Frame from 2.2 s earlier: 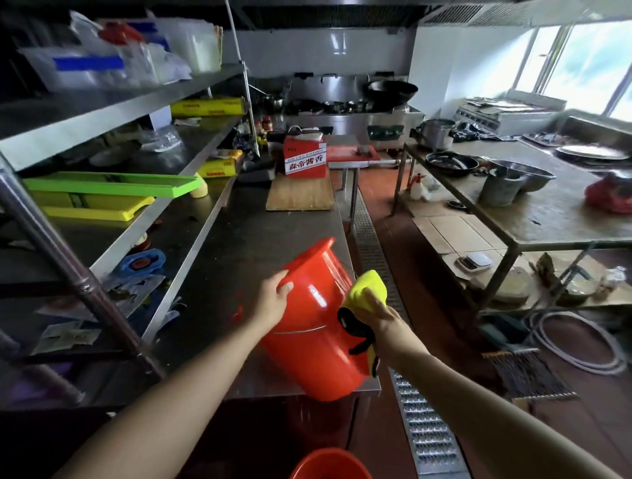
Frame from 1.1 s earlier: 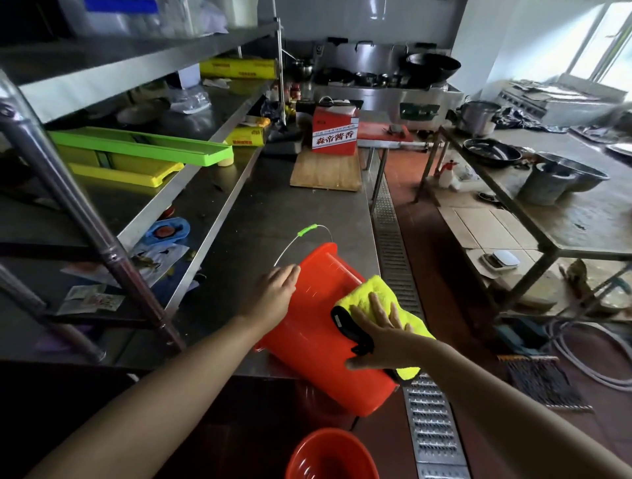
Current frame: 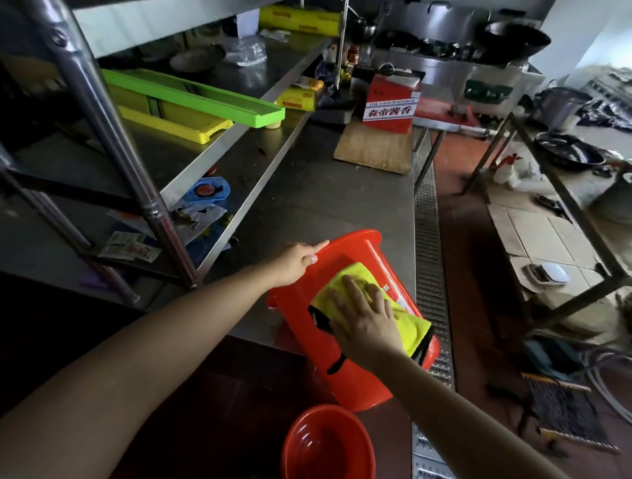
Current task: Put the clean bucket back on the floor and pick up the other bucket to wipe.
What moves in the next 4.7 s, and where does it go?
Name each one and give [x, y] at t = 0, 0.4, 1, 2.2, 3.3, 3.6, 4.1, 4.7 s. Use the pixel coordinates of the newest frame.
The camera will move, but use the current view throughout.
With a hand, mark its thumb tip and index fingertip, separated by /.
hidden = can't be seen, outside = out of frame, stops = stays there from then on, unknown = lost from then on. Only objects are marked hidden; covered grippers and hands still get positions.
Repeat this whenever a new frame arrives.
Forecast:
yellow cloth with black trim: [370, 316] [349, 315] [336, 309] [348, 320] [375, 342] [418, 330] [382, 340] [397, 361]
left hand: [314, 256]/[326, 240] [308, 258]/[321, 240] [297, 263]/[312, 246] [298, 264]/[311, 246] [303, 261]/[317, 244] [304, 262]/[316, 243] [308, 262]/[319, 245] [298, 267]/[310, 248]
right hand: [333, 321]/[335, 294] [299, 325]/[307, 292] [286, 321]/[293, 286] [304, 338]/[303, 304] [331, 364]/[327, 329] [396, 311]/[403, 288] [342, 347]/[345, 312] [360, 370]/[369, 334]

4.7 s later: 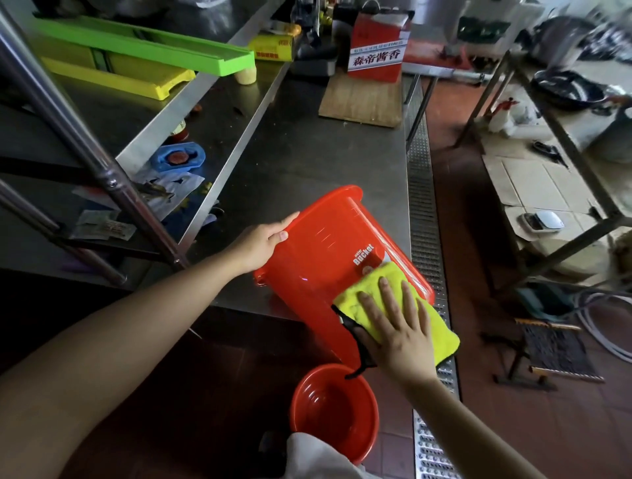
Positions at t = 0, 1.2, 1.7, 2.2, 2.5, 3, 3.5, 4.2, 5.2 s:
red plastic bucket with wire handle: [344, 274] [330, 280] [325, 281] [337, 278] [333, 281] [316, 284] [310, 297] [310, 304] [319, 291]
yellow cloth with black trim: [395, 318] [366, 288] [333, 257] [384, 329] [358, 276] [356, 308] [309, 266] [338, 317] [360, 252]
left hand: [286, 231]/[298, 209] [246, 263]/[254, 249] [289, 209]/[291, 193] [311, 196]/[317, 187] [297, 207]/[304, 196] [261, 232]/[269, 216] [244, 247]/[252, 230] [303, 214]/[300, 216] [286, 224]/[286, 215]
right hand: [357, 330]/[365, 294] [325, 295]/[330, 259] [286, 260]/[294, 226] [349, 346]/[352, 308] [315, 268]/[329, 236] [317, 320]/[325, 280] [263, 266]/[274, 231] [296, 325]/[306, 287] [330, 230]/[342, 211]

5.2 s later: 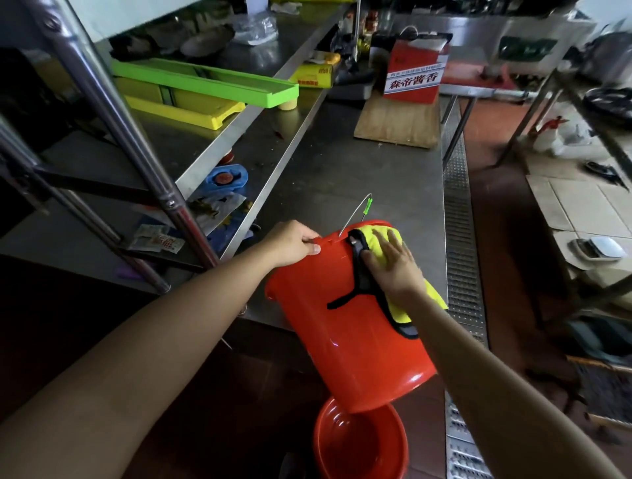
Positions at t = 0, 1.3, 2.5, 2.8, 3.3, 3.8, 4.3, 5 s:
red plastic bucket with wire handle: [351, 314] [355, 310] [362, 305] [357, 305] [362, 305] [358, 302] [362, 313] [354, 319]
yellow cloth with black trim: [393, 277] [380, 307] [376, 360] [426, 347] [381, 348] [369, 319] [379, 295] [387, 344]
left hand: [320, 246]/[320, 237] [323, 245]/[314, 242] [334, 238]/[327, 238] [336, 238]/[330, 238] [341, 240]/[332, 239] [339, 235]/[331, 234] [331, 244]/[327, 245] [304, 259]/[302, 258]
right hand: [363, 253]/[376, 235] [340, 304]/[350, 273] [334, 375]/[334, 337] [403, 332]/[419, 305] [340, 350]/[349, 316] [329, 321]/[341, 291] [344, 286]/[355, 257] [350, 338]/[361, 304]

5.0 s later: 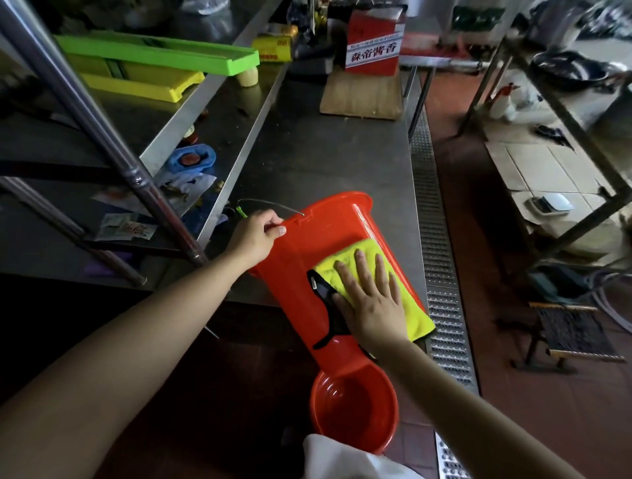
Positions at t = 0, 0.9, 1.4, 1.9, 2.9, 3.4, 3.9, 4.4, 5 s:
red plastic bucket with wire handle: [338, 279] [338, 282] [331, 286] [347, 266] [354, 253] [356, 254] [361, 242] [357, 252] [370, 280]
yellow cloth with black trim: [371, 296] [370, 315] [346, 254] [378, 299] [379, 267] [355, 243] [355, 245] [390, 217] [373, 258]
left hand: [283, 228]/[281, 227] [325, 203]/[322, 189] [305, 205]/[303, 200] [308, 197]/[311, 190] [323, 184]/[326, 177] [311, 199]/[304, 195] [339, 177]/[341, 165] [330, 191]/[333, 178] [345, 210]/[350, 200]
right hand: [336, 295]/[343, 263] [339, 326]/[344, 291] [307, 236]/[318, 212] [347, 314]/[356, 279] [345, 276]/[349, 246] [320, 254]/[322, 218] [323, 267]/[314, 228] [371, 199]/[377, 178] [343, 275]/[338, 240]

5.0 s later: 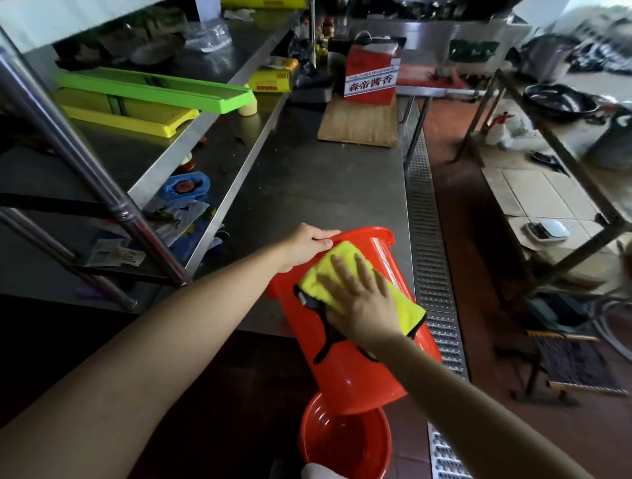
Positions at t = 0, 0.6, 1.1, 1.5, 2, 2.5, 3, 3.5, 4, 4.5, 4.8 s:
red plastic bucket with wire handle: [355, 316] [357, 317] [357, 315] [353, 318] [349, 321] [354, 315] [357, 319] [361, 324] [352, 318] [354, 331] [350, 327]
yellow cloth with black trim: [359, 294] [359, 316] [354, 347] [410, 308] [410, 326] [377, 364] [408, 385] [355, 326] [394, 373] [361, 303] [385, 348]
left hand: [332, 245]/[338, 235] [330, 249]/[334, 238] [327, 253]/[332, 241] [328, 248]/[332, 238] [324, 254]/[328, 241] [324, 254]/[328, 242] [331, 253]/[334, 242] [332, 258]/[335, 246] [326, 256]/[331, 244] [317, 268]/[323, 255] [311, 267]/[317, 253]
right hand: [329, 311]/[325, 275] [323, 333]/[317, 297] [313, 368]/[306, 332] [388, 287]/[397, 266] [390, 320]/[398, 291] [341, 390]/[335, 353] [378, 401]/[385, 366] [319, 334]/[319, 300] [359, 391]/[363, 356] [326, 302]/[330, 269] [354, 362]/[356, 326]

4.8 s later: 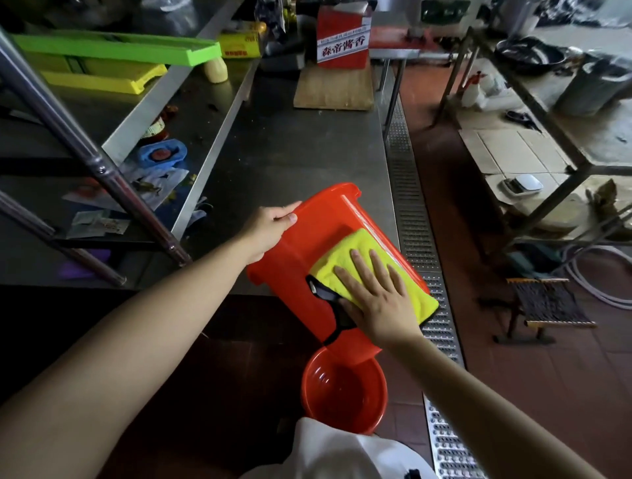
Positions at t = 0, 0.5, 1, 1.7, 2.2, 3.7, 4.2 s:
red plastic bucket with wire handle: [338, 271] [335, 278] [329, 281] [332, 285] [322, 268] [332, 240] [326, 241]
yellow cloth with black trim: [371, 282] [351, 256] [382, 304] [356, 268] [365, 286] [332, 228] [356, 205]
left hand: [296, 217]/[300, 204] [287, 230]/[291, 216] [272, 238]/[277, 222] [310, 203]/[308, 202] [283, 202]/[288, 196] [312, 172]/[304, 171] [311, 176]/[301, 176]
right hand: [344, 299]/[343, 267] [319, 257]/[322, 227] [360, 319]/[357, 286] [323, 264]/[326, 236] [337, 299]/[340, 267] [298, 232]/[300, 208] [331, 187]/[336, 174]

